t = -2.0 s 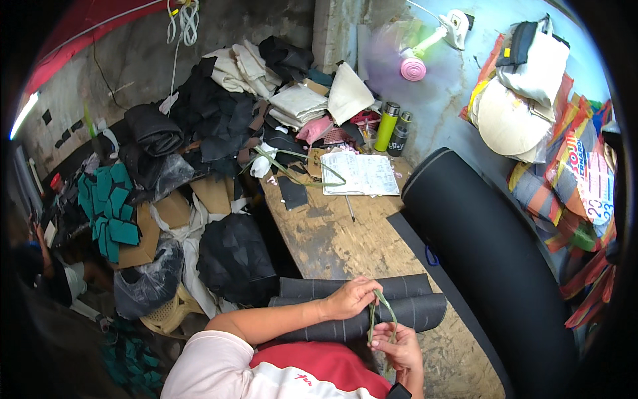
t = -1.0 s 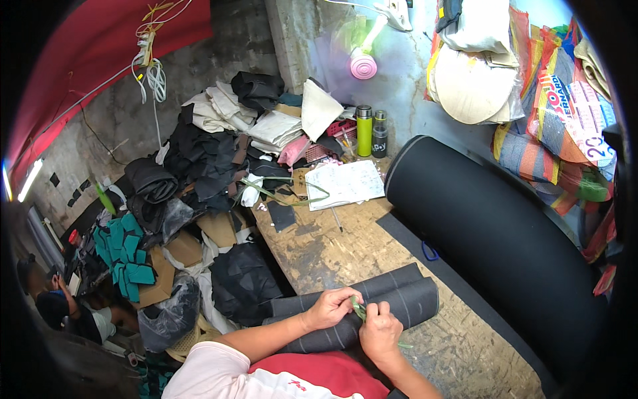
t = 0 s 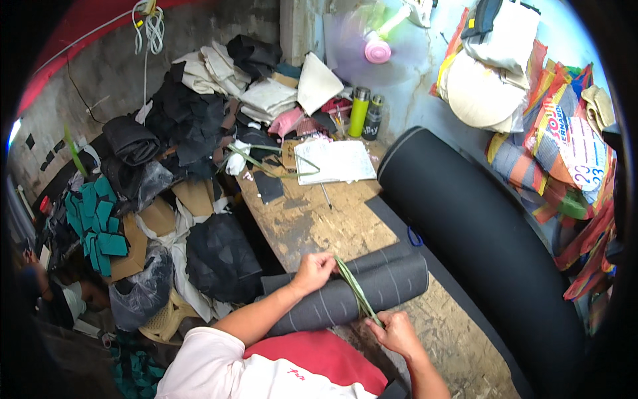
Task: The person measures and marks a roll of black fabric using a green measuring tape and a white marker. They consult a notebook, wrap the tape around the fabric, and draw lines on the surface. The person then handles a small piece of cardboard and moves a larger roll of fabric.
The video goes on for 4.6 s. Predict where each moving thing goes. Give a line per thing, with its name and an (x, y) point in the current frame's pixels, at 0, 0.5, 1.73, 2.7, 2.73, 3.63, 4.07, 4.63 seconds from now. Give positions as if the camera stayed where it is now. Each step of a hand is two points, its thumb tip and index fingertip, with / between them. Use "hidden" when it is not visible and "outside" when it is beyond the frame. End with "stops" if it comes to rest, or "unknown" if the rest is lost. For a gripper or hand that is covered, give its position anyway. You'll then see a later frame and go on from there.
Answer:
slim dark grey fabric roll: (344, 292) (345, 295) (343, 297) (359, 296) (360, 296) (371, 300) (364, 268) (364, 292)
green tying strip: (357, 291) (381, 303) (362, 295) (363, 299) (364, 299) (391, 312) (392, 268) (393, 318)
red-covered notebook: (335, 162) (335, 162) (335, 162) (335, 162) (335, 162) (335, 162) (335, 162) (297, 155)
left hand: (336, 261)/(339, 267) (373, 284)/(373, 281) (370, 291)/(366, 293) (346, 302)/(341, 294) (344, 302)/(340, 294) (361, 329)/(406, 313) (358, 201)/(354, 171) (304, 172)/(305, 180)
right hand: (368, 322)/(379, 326) (360, 323)/(366, 333) (366, 306)/(368, 299) (385, 312)/(384, 309) (390, 314)/(388, 311) outside (378, 339)/(404, 271) (367, 302)/(379, 285)

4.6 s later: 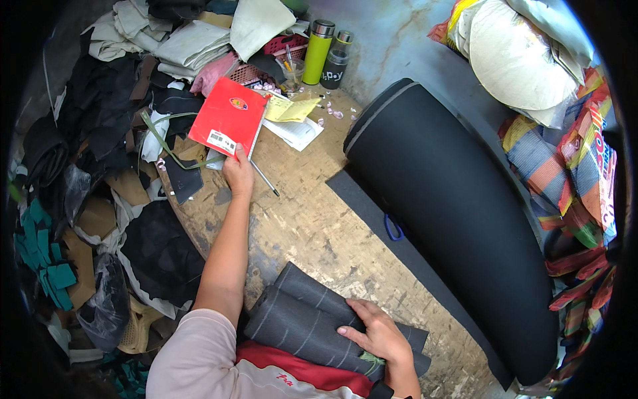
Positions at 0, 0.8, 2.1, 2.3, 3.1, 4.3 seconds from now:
green tying strip: (372, 359) (379, 354) (344, 379) (344, 379) (349, 350) (355, 355)
red-covered notebook: (230, 118) (297, 147) (291, 153) stops
white marker: hidden hidden (335, 330) (347, 346) (389, 297) (379, 298)
left hand: (240, 143)/(244, 150) (262, 113)/(274, 121) (312, 324)/(319, 319) (315, 334)/(322, 329) (332, 263)/(310, 230) (335, 262)/(326, 236)
right hand: (338, 330)/(351, 301) (343, 317)/(350, 297) (368, 355)/(363, 319) (356, 370)/(360, 358) (367, 296)/(365, 295) (350, 301)/(347, 303)

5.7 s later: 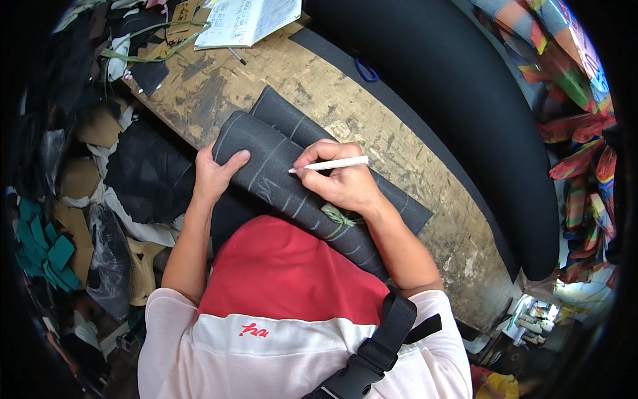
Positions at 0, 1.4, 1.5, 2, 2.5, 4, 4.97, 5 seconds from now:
slim dark grey fabric roll: (317, 190) (317, 181) (317, 183) (319, 182) (318, 181) (308, 190) (229, 70) (230, 69)
green tying strip: (339, 218) (347, 209) (346, 211) (346, 211) (345, 210) hidden (264, 90) (268, 91)
white marker: (330, 165) (331, 146) (337, 144) (338, 138) (334, 137) (357, 207) (310, 121) (312, 122)
left hand: (246, 153)/(240, 142) (253, 147)/(251, 138) (253, 146)/(251, 138) (251, 148)/(250, 140) (252, 148)/(251, 139) (241, 125)/(236, 119) outside outside
right hand: (302, 169)/(300, 165) (309, 152)/(305, 148) (310, 151)/(307, 148) (312, 147)/(311, 145) (314, 141)/(312, 141) (331, 184)/(334, 170) (275, 135)/(305, 102) (275, 135)/(306, 102)

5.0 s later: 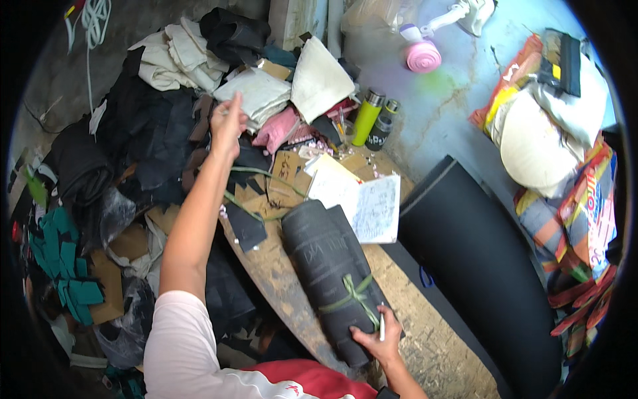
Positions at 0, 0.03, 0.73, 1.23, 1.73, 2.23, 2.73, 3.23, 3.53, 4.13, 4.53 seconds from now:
slim dark grey fabric roll: (335, 279) (335, 278) (336, 277) (338, 267) (334, 221) stops
green tying strip: (353, 294) (355, 295) (358, 313) (365, 300) (359, 285) stops
white marker: (382, 326) (383, 326) (376, 343) (383, 331) (461, 289) (428, 369) (474, 353) (410, 302) (404, 304) (394, 303) (400, 298)
thick grey fabric roll with black tie: (235, 37) (235, 37) (235, 36) (222, 91) (243, 175) (375, 298) (418, 312) (402, 309) (405, 304) (411, 301) (406, 300)
left hand: (244, 97)/(234, 102) (240, 84)/(227, 93) (227, 50)/(209, 64) (157, 122)/(156, 130) (161, 114)/(185, 115) (379, 179)/(370, 176) (411, 256)/(393, 239) (365, 258)/(358, 270) (359, 263)/(348, 276) (354, 263)/(342, 277) (347, 264)/(341, 277)
right hand: (353, 330)/(381, 309) (353, 330)/(381, 309) (350, 340)/(379, 324) (354, 331)/(383, 317) (443, 316)/(463, 257) (416, 350)/(428, 349) (466, 338)/(467, 326) (388, 290)/(394, 289) (381, 293)/(384, 292) (381, 290)/(386, 289) (378, 287)/(383, 285)

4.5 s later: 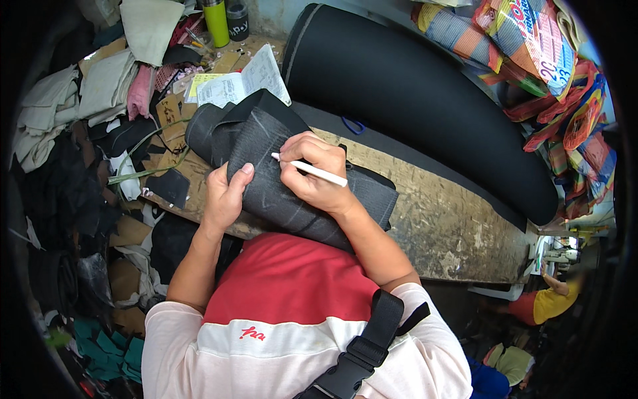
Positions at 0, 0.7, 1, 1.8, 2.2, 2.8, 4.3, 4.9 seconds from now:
white marker: (310, 170) (313, 165) (321, 164) (311, 191) (273, 141) (270, 137) (278, 132) (280, 130)
thick grey fabric roll with black tie: (301, 175) (304, 174) (304, 174) (143, 130) (173, 124) (175, 125) stops
left hand: (246, 165)/(250, 179) (244, 168)/(247, 181) (244, 168)/(247, 184) (86, 201)/(92, 184) (113, 181)/(120, 170) (121, 181)/(128, 171) (126, 183)/(133, 173) (126, 183)/(133, 176)
right hand: (281, 171)/(283, 167) (288, 158)/(292, 154) (291, 157)/(295, 155) (294, 191)/(294, 186) (258, 147)/(257, 144) (255, 146)/(257, 145) (260, 137)/(259, 139) (264, 130)/(263, 134)

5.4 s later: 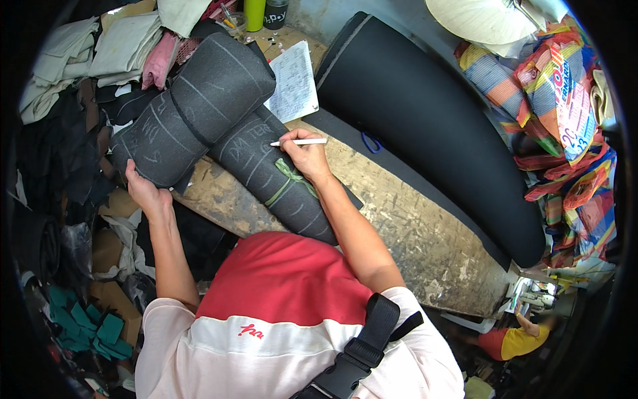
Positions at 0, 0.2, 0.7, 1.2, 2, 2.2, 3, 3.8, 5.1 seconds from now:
slim dark grey fabric roll: (277, 174) (277, 174) (277, 174) (277, 174) (277, 174) (277, 174) (277, 174) (277, 174) (258, 176)
white marker: (300, 142) (318, 142) (397, 200) (293, 169) (297, 162) (300, 166) (308, 155) (370, 178) (390, 211)
thick grey fabric roll with black tie: (193, 109) (188, 109) (205, 125) (222, 95) (225, 96) (224, 95) (225, 95) (212, 93) (314, 155)
left hand: (128, 159)/(136, 150) (114, 164)/(123, 150) (96, 157)/(107, 139) (150, 118)/(156, 113) (156, 117)/(162, 114) (155, 117)/(162, 114) (157, 116)/(163, 114) (136, 128)/(147, 119) (234, 125)/(223, 118)
right hand: (284, 139)/(282, 140) (305, 131)/(298, 131) (403, 185)/(384, 180) (280, 169)/(279, 162) (284, 160)/(284, 156) (287, 164)/(285, 159) (291, 156)/(291, 153) (362, 161)/(351, 162) (365, 206)/(374, 183)

